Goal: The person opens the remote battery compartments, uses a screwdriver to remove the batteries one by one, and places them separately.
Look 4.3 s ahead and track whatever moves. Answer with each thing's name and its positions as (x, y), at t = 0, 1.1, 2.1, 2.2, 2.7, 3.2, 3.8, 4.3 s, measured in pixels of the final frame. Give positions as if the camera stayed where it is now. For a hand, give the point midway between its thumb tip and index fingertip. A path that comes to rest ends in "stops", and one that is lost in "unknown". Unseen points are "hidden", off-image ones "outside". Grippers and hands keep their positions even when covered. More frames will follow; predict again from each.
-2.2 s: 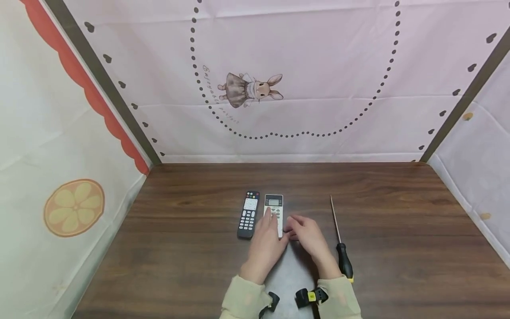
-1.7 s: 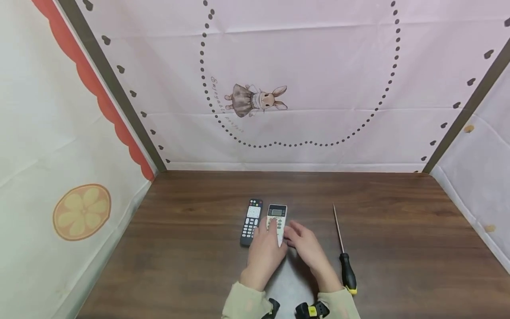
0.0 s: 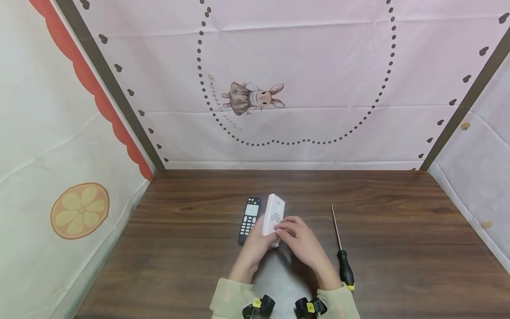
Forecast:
white battery cover: (270, 232) (275, 239) (280, 232) (282, 232) (291, 229) (297, 232) (301, 235) (302, 236)
right hand: (266, 228) (271, 227) (274, 228) (277, 227) (285, 226) (291, 227) stops

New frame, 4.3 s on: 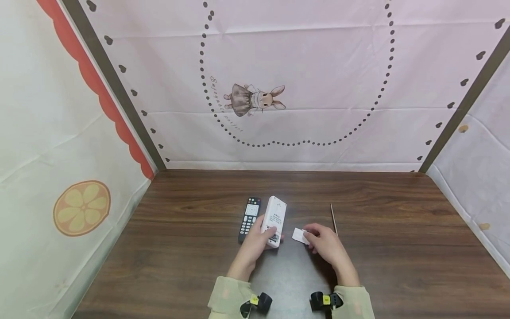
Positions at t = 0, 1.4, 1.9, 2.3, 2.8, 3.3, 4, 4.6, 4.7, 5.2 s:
screwdriver with black and yellow handle: (336, 232) (336, 232) (336, 232) (339, 246) (340, 234) (348, 215) (346, 213) (337, 211) (334, 211) (340, 211)
right hand: (293, 230) (299, 226) (318, 227) (325, 232) (324, 226) (332, 210) (326, 213) (317, 218) stops

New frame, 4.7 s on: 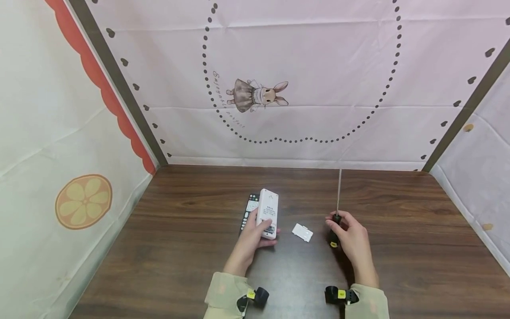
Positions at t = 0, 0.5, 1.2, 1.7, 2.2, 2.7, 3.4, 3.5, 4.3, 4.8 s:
white remote control: (268, 214) (268, 214) (269, 214) (267, 213) (260, 208) (249, 203) (240, 200) (238, 200) stops
screwdriver with black and yellow handle: (338, 209) (343, 209) (349, 214) (331, 212) (314, 212) (299, 214) (308, 216) (308, 216) (298, 219) (308, 221)
small dark blue battery: hidden (269, 232) (269, 233) (267, 232) (259, 227) (251, 221) hidden hidden hidden hidden
small dark blue battery: hidden (269, 229) (270, 229) (268, 228) (259, 223) (251, 218) hidden hidden hidden hidden
left hand: (256, 213) (255, 216) (255, 216) (255, 213) (245, 204) (229, 200) (233, 203) stops
right hand: (318, 217) (321, 216) (315, 227) (315, 224) (307, 218) (295, 223) (302, 228) (303, 228) (291, 234) (302, 233)

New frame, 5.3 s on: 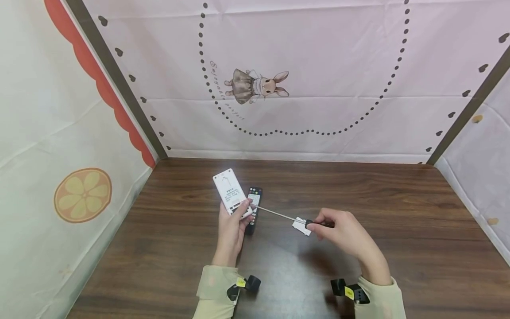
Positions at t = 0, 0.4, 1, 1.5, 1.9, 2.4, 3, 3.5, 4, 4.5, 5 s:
white remote control: (233, 194) (232, 193) (232, 194) (230, 195) (230, 195) (229, 194) (223, 197) (220, 198) (223, 198) stops
screwdriver with black and yellow handle: (300, 221) (301, 221) (301, 219) (300, 219) (287, 229) (286, 228) (275, 234) (285, 224) (281, 227) (277, 233) (263, 224)
left hand: (232, 197) (232, 197) (229, 196) (219, 194) (220, 195) (220, 195) (217, 198) (213, 198) (210, 197) (212, 197) (215, 198)
right hand: (302, 229) (303, 229) (302, 224) (298, 222) (284, 230) (282, 229) (268, 234) (279, 226) (276, 228) (272, 234) (267, 227)

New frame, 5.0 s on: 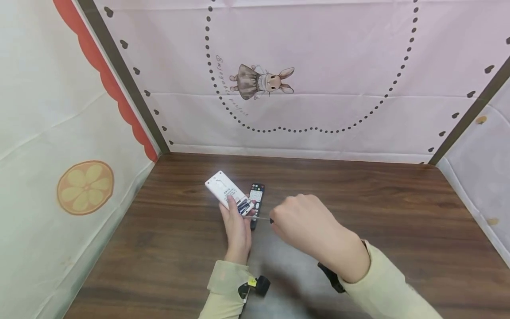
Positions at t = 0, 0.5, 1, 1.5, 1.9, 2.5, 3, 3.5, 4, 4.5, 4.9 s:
white remote control: (229, 193) (225, 196) (226, 197) (227, 197) (227, 196) (227, 198) (234, 196) (252, 198) (262, 197) (280, 187) (286, 187)
screwdriver with black and yellow handle: (269, 220) (251, 223) (252, 226) (259, 227) (262, 230) (276, 216) (308, 207) (334, 205) (345, 205) (351, 205) (353, 205)
black remote control: (255, 206) (255, 206) (255, 206) (255, 206) (255, 206) (255, 206) (255, 206) (255, 206) (245, 215) (253, 206) (253, 206)
small dark blue battery: (246, 208) (242, 209) (242, 209) (242, 207) (240, 208) (237, 209) (249, 208) (265, 210) (276, 211) (287, 211) (295, 211)
small dark blue battery: (244, 206) (239, 206) (240, 206) (240, 204) (237, 205) (235, 206) (248, 205) (265, 206) hidden hidden hidden
left hand: (219, 194) (215, 195) (216, 196) (216, 195) (214, 195) (215, 195) (230, 195) (249, 198) (252, 199) (267, 193) (274, 193)
right hand: (272, 223) (260, 228) (262, 236) (268, 234) (270, 234) (272, 221) (302, 210) (328, 208) (337, 209) (344, 209) (345, 209)

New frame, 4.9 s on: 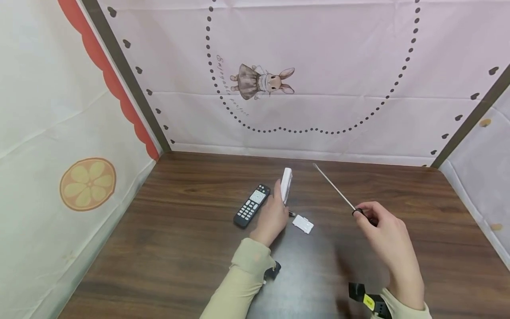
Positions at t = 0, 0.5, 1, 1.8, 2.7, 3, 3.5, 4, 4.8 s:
white remote control: (285, 187) (285, 186) (295, 188) (297, 190) (279, 191) (276, 196) (278, 201) (276, 204) (286, 208)
left hand: (273, 193) (272, 194) (278, 195) (283, 197) (269, 195) (266, 198) (266, 200) (263, 204) (270, 207)

